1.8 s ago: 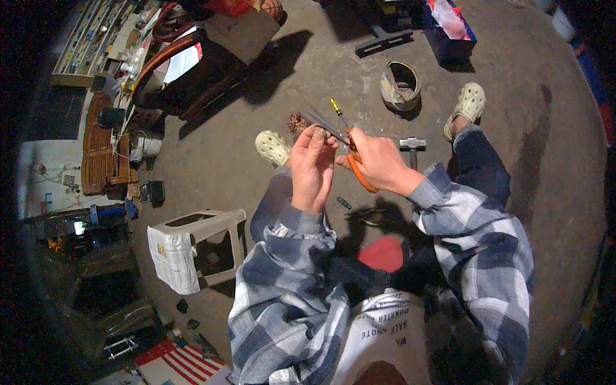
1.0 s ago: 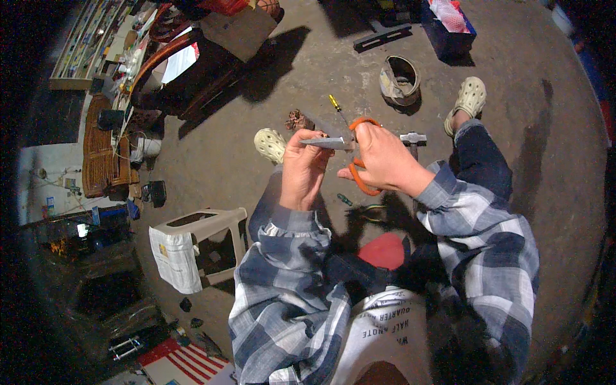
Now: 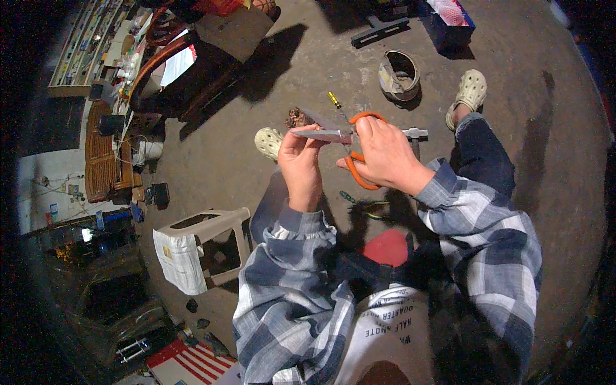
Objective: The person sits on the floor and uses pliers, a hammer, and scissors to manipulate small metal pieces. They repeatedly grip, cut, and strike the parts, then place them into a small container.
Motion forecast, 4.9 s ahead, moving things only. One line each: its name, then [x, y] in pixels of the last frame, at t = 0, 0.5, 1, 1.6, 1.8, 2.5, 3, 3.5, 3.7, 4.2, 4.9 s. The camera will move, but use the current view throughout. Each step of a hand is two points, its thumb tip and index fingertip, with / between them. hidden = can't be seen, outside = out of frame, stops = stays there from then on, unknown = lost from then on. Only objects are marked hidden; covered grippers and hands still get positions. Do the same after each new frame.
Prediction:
orange-handled scissors: [348, 139] [349, 146] [348, 146] [349, 147] [349, 149] [355, 143] [375, 123] [377, 119] [377, 120] [376, 119] [357, 139]
small copper piece: hidden hidden hidden hidden hidden [320, 134] [342, 144] [342, 146] [340, 147] [342, 146] [330, 140]
left hand: [316, 134]/[313, 126] [319, 145]/[318, 136] [322, 145]/[318, 133] [323, 144]/[322, 134] [324, 144]/[323, 135] [318, 138]/[317, 131] [338, 150]/[334, 136] [339, 151]/[337, 137] [336, 149]/[336, 139] [337, 148]/[338, 140] [327, 146]/[321, 138]
right hand: [343, 164]/[362, 128] [346, 170]/[363, 137] [356, 163]/[364, 140] [350, 165]/[361, 138] [356, 162]/[362, 141] [348, 157]/[361, 137] [350, 146]/[355, 146] [352, 149]/[357, 144] [353, 150]/[358, 145] [352, 151]/[357, 147] [347, 166]/[363, 135]

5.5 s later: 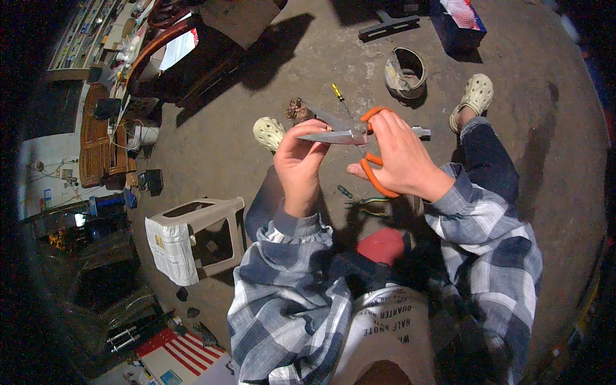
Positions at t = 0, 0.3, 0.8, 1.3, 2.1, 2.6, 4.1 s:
orange-handled scissors: [364, 140] [364, 140] [365, 138] [374, 136] [402, 129] [394, 183] [394, 183]
small copper piece: [330, 131] [331, 131] [331, 128] [307, 119] [294, 117] hidden hidden
left hand: [327, 142]/[321, 132] [328, 141]/[323, 133] [327, 140]/[326, 131] [300, 125]/[296, 120] [286, 117]/[291, 117] [327, 124]/[330, 131] [298, 187]/[296, 171]
right hand: [355, 168]/[373, 126] [356, 164]/[375, 126] [357, 160]/[376, 125] [365, 147]/[376, 131] [399, 129]/[395, 149] [404, 186]/[410, 177] [417, 76]/[419, 70]

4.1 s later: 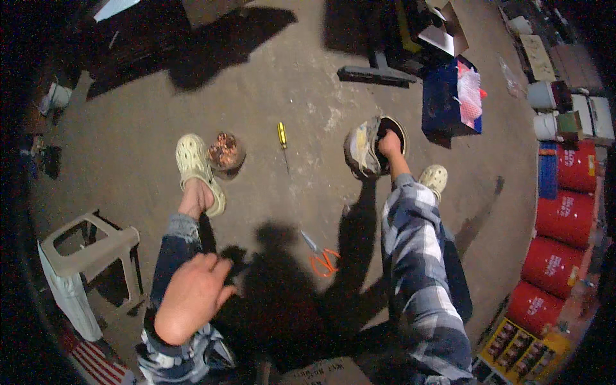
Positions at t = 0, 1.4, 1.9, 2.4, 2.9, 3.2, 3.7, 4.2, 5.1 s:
gray cylindrical metal part: hidden [336, 265] [329, 261] [299, 248] [290, 248] [289, 246] [291, 243] [293, 243] [288, 224]
battered round metal can: [375, 147] [375, 147] [375, 147] [375, 147] [395, 167] [404, 180] [397, 163] [383, 173] [376, 167]
left hand: [229, 291]/[226, 268] [329, 274]/[333, 250] [324, 268]/[333, 243] [299, 252]/[298, 237] [291, 256]/[291, 241] [292, 254]/[290, 239] [295, 253]/[293, 237] [296, 251]/[293, 234] [293, 234]/[282, 220]
right hand: [378, 140]/[383, 134] [343, 279]/[353, 267] [344, 275]/[358, 258] [373, 181]/[383, 170] [368, 186]/[377, 178] [394, 191]/[398, 191] [378, 191]/[385, 186] [397, 170]/[396, 171] [375, 167]/[381, 167]

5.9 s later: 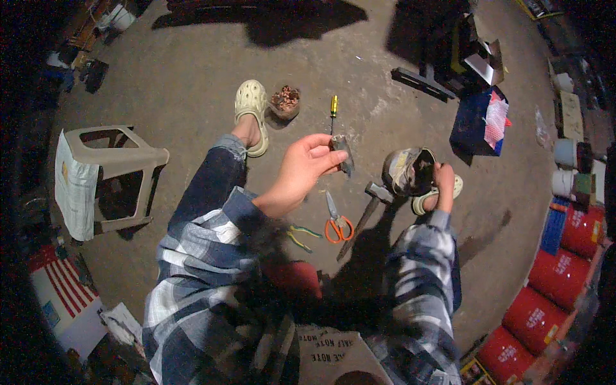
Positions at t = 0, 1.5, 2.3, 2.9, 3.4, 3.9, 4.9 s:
gray cylindrical metal part: [343, 154] [399, 200] [392, 196] [389, 194] [392, 188] [391, 183] [390, 189]
battered round metal can: [410, 172] [427, 212] stops
left hand: [341, 154]/[342, 144] [389, 212]/[395, 184] [374, 196]/[396, 183] [380, 198]/[391, 183] [390, 207]/[404, 180] [380, 193]/[394, 172] [375, 190]/[394, 174]
right hand: [435, 162]/[436, 168] [411, 212]/[409, 197] [389, 216]/[413, 197] [392, 211]/[412, 192] [411, 204]/[395, 179] [387, 202]/[410, 181] [384, 201]/[407, 184]

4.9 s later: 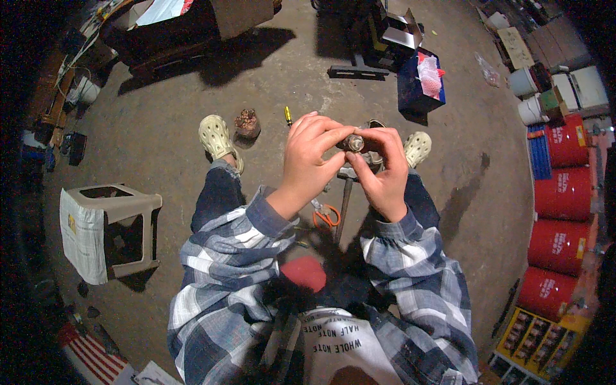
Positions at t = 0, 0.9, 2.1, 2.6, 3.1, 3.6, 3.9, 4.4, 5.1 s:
gray cylindrical metal part: [352, 143] [354, 149] [355, 148] [352, 150] [349, 160] [335, 134] [299, 119] [264, 122] [282, 130]
left hand: [341, 150]/[350, 131] [341, 152]/[349, 135] [357, 166]/[358, 148] [355, 155]/[362, 148] [350, 152]/[360, 158] [342, 136]/[344, 139] [306, 117]/[308, 113] [274, 122]/[270, 110] [290, 139]/[287, 126]
right hand: [351, 154]/[362, 133] [363, 152]/[361, 138] [364, 154]/[364, 140] [363, 156]/[357, 134] [355, 175]/[350, 142] [376, 145]/[372, 129] [380, 146]/[376, 142] [345, 204]/[354, 206] [341, 198]/[342, 202]

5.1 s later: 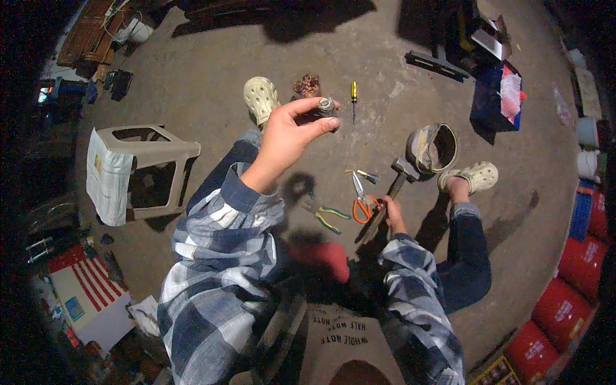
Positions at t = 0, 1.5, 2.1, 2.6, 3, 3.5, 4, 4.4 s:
gray cylindrical metal part: [327, 111] [354, 130] [361, 142] [344, 140] [334, 129] [327, 140] [350, 140] [354, 141]
small sledge hammer: [393, 191] [299, 362] [342, 342] [348, 255] [391, 212] [409, 204] [423, 170] [412, 158]
left hand: [335, 124]/[335, 107] [349, 137]/[357, 120] [358, 157]/[377, 133] [341, 148]/[365, 125] [339, 132]/[353, 117] [329, 148]/[330, 136] [347, 143]/[348, 136] [353, 150]/[350, 143]
right hand: [385, 194]/[384, 199] [417, 224]/[408, 229] [417, 193]/[412, 213] [395, 197]/[393, 214] [379, 198]/[374, 201] [355, 200]/[359, 198] [383, 203]/[369, 201] [390, 193]/[378, 198]

